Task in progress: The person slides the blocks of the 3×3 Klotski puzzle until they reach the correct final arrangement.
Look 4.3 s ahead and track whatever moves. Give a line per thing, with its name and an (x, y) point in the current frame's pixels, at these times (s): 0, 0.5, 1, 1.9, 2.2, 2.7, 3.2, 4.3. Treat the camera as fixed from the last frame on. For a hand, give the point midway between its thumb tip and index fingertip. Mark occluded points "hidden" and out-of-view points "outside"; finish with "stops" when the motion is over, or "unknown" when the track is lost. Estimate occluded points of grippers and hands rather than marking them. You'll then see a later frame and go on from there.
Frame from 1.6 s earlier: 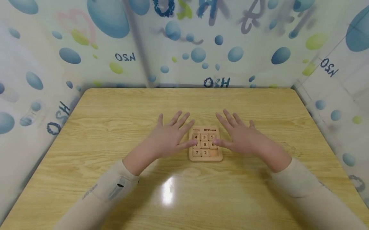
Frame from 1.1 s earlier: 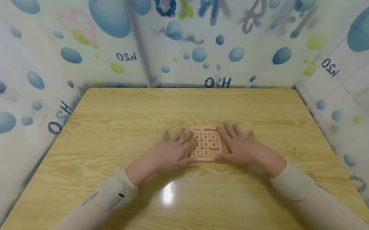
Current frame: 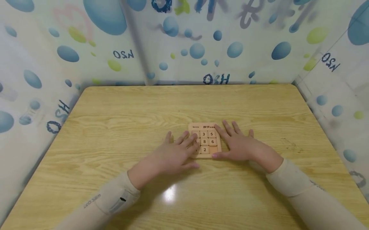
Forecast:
wooden number tile 2: (205, 149) (208, 149) (211, 149) stops
wooden number tile 3: (204, 134) (204, 134) (204, 134) (204, 134) (204, 134) (204, 134) (204, 142) (204, 142)
wooden number tile 4: (195, 134) (195, 134) (195, 134) (195, 134) (195, 134) (195, 134) (195, 134) (204, 135)
wooden number tile 8: (205, 142) (205, 142) (205, 142) (204, 144) (205, 150) stops

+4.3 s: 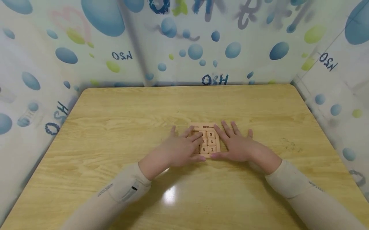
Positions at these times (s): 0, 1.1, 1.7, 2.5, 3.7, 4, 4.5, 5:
wooden number tile 2: (212, 149) (212, 149) (212, 149) (212, 149) (212, 149) (212, 150) (212, 142) (211, 142)
wooden number tile 3: (204, 142) (204, 142) (203, 142) (195, 142) hidden hidden hidden (195, 141)
wooden number tile 6: (212, 142) (212, 142) (212, 142) (212, 142) (204, 142) stops
left hand: (202, 147) (195, 147) (202, 154) (194, 155) (203, 153) (206, 159) (208, 153) (199, 156)

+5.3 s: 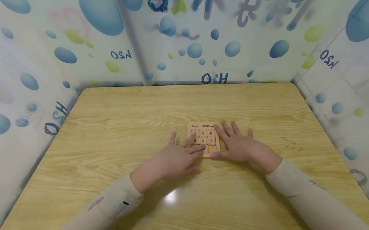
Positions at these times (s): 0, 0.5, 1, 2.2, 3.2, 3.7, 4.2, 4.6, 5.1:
wooden number tile 5: (211, 134) (211, 134) (211, 134) (211, 134) (210, 134) (202, 134) stops
wooden number tile 6: (203, 141) (203, 141) (203, 142) (203, 149) stops
wooden number tile 8: (204, 149) (211, 149) stops
left hand: (201, 160) (208, 159) (202, 153) (203, 146) (209, 144) (202, 146) (211, 151) (212, 145) (205, 150)

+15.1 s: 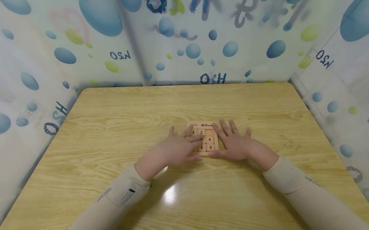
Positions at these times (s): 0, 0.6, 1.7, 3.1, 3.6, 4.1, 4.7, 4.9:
wooden number tile 5: hidden hidden (202, 139) (210, 139) stops
wooden number tile 7: (194, 147) (194, 147) (194, 147) (194, 147) (194, 147) (194, 147) (194, 139) (194, 139)
left hand: (201, 150) (208, 149) (201, 151) (191, 157) (199, 160) (198, 159) (202, 159) (201, 161)

